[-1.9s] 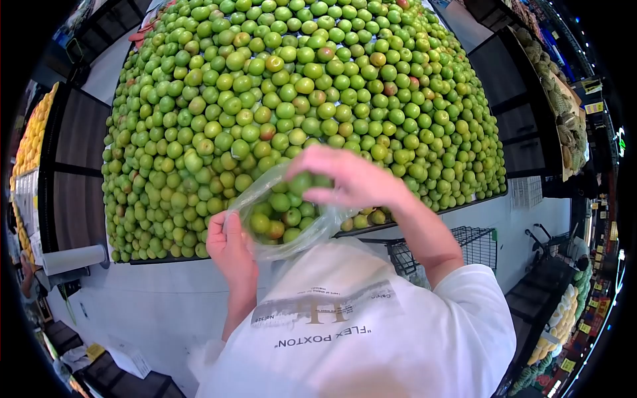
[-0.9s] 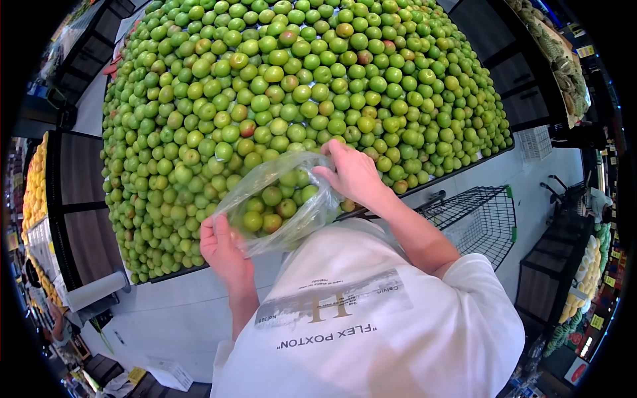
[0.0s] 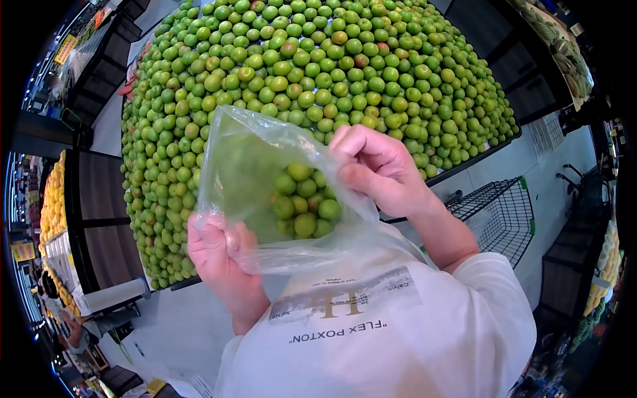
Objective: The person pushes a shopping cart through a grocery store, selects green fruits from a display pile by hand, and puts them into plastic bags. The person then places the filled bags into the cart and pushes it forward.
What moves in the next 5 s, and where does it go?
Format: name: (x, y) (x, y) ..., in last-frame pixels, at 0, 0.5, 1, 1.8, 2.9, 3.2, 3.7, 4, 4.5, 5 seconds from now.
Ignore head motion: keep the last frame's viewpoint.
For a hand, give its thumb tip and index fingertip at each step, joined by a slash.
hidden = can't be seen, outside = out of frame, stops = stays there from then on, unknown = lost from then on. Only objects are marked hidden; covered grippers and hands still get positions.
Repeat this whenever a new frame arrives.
clear plastic bag of green fruits: (289, 194) (341, 272) (480, 279) (521, 292) (474, 258) (496, 274) (501, 274) (508, 262) (524, 231) (537, 201)
black wire shopping cart with green trim: (493, 217) (493, 217) (493, 217) (493, 217) (497, 251) (502, 252) (522, 253) (529, 241) (541, 209) (550, 177)
left hand: (195, 221)/(215, 224) (277, 205)/(281, 208) (422, 262)/(427, 220) (478, 269)/(496, 241) (443, 262)/(449, 247) (447, 259)/(455, 243) (472, 241)/(477, 227) (487, 233)/(489, 219) (508, 209)/(508, 197) (524, 184)/(524, 173)
right hand: (340, 169)/(339, 167) (301, 253)/(303, 249) (428, 257)/(424, 254) (531, 288)/(528, 287) (471, 244)/(471, 245) (480, 296)/(483, 293) (483, 320)/(487, 320) (499, 303)/(502, 304) (522, 273)/(522, 275) (541, 242)/(541, 246)

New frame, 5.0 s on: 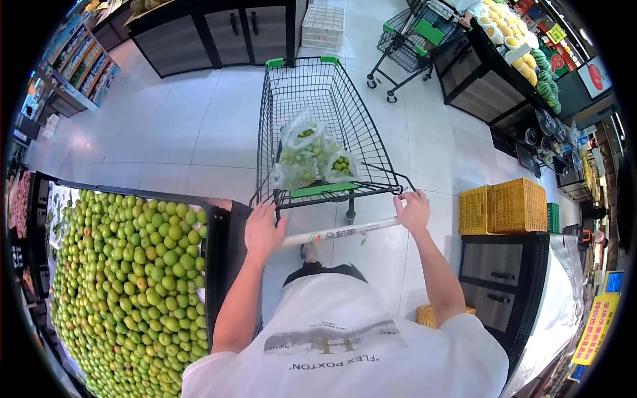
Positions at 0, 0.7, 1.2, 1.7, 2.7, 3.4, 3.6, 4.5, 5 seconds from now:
clear plastic bag of green fruits: (341, 166) (316, 108) (287, 81) (248, 74) (177, 73) (148, 70) (142, 71) (109, 93) (99, 102)
black wire shopping cart with green trim: (315, 134) (290, 95) (257, 83) (221, 85) (168, 94) (140, 93) (135, 95) (110, 112) (102, 121)
left hand: (284, 220)/(273, 206) (265, 156)/(255, 149) (241, 133)/(232, 127) (211, 124)/(201, 123) (157, 109)/(151, 112) (133, 104)/(128, 108) (127, 105)/(122, 109) (95, 122)/(92, 125) (87, 128)/(84, 132)
right hand: (396, 199)/(402, 200) (367, 124)/(372, 126) (328, 88)/(332, 85) (283, 67)/(287, 64) (205, 50)/(209, 48) (168, 50)/(171, 48) (160, 53)/(162, 51) (123, 72)/(125, 69) (110, 80)/(112, 78)

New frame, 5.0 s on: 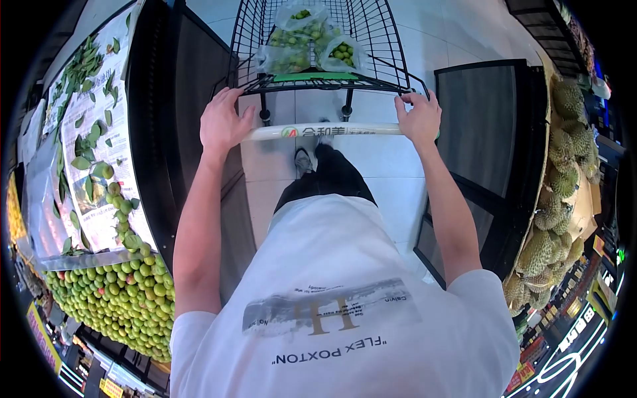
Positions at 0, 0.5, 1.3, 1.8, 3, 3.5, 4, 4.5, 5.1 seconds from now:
clear plastic bag of green fruits: (341, 54) outside outside outside hidden hidden hidden hidden hidden
black wire shopping cart with green trim: (311, 35) outside outside outside hidden hidden hidden hidden hidden
left hand: (249, 107)/(239, 91) (237, 44)/(229, 33) outside outside outside unknown
right hand: (397, 100)/(403, 100) (383, 28)/(389, 29) outside outside unknown

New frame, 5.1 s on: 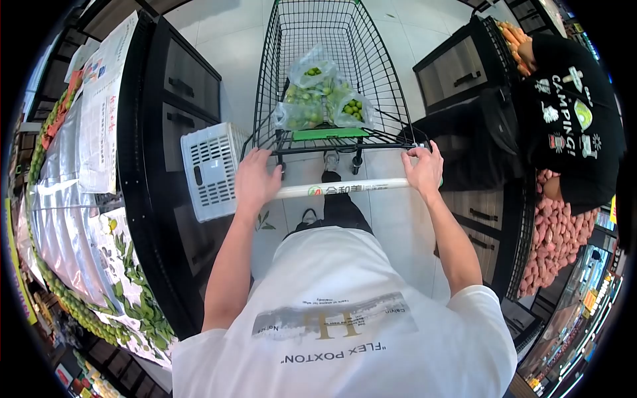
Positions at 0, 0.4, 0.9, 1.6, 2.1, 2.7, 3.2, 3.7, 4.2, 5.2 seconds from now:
clear plastic bag of green fruits: (351, 109) (344, 58) (321, 19) outside outside outside outside outside outside outside
black wire shopping cart with green trim: (321, 80) (312, 35) (290, 5) outside outside outside outside outside outside outside
left hand: (277, 167)/(268, 153) (268, 120)/(259, 107) (250, 77)/(243, 68) (226, 33)/(218, 29) (215, 12)/(209, 9) outside outside outside outside outside/(134, 4)
right hand: (404, 155)/(410, 155) (394, 102)/(400, 102) (369, 47)/(375, 47) outside outside outside outside outside outside outside

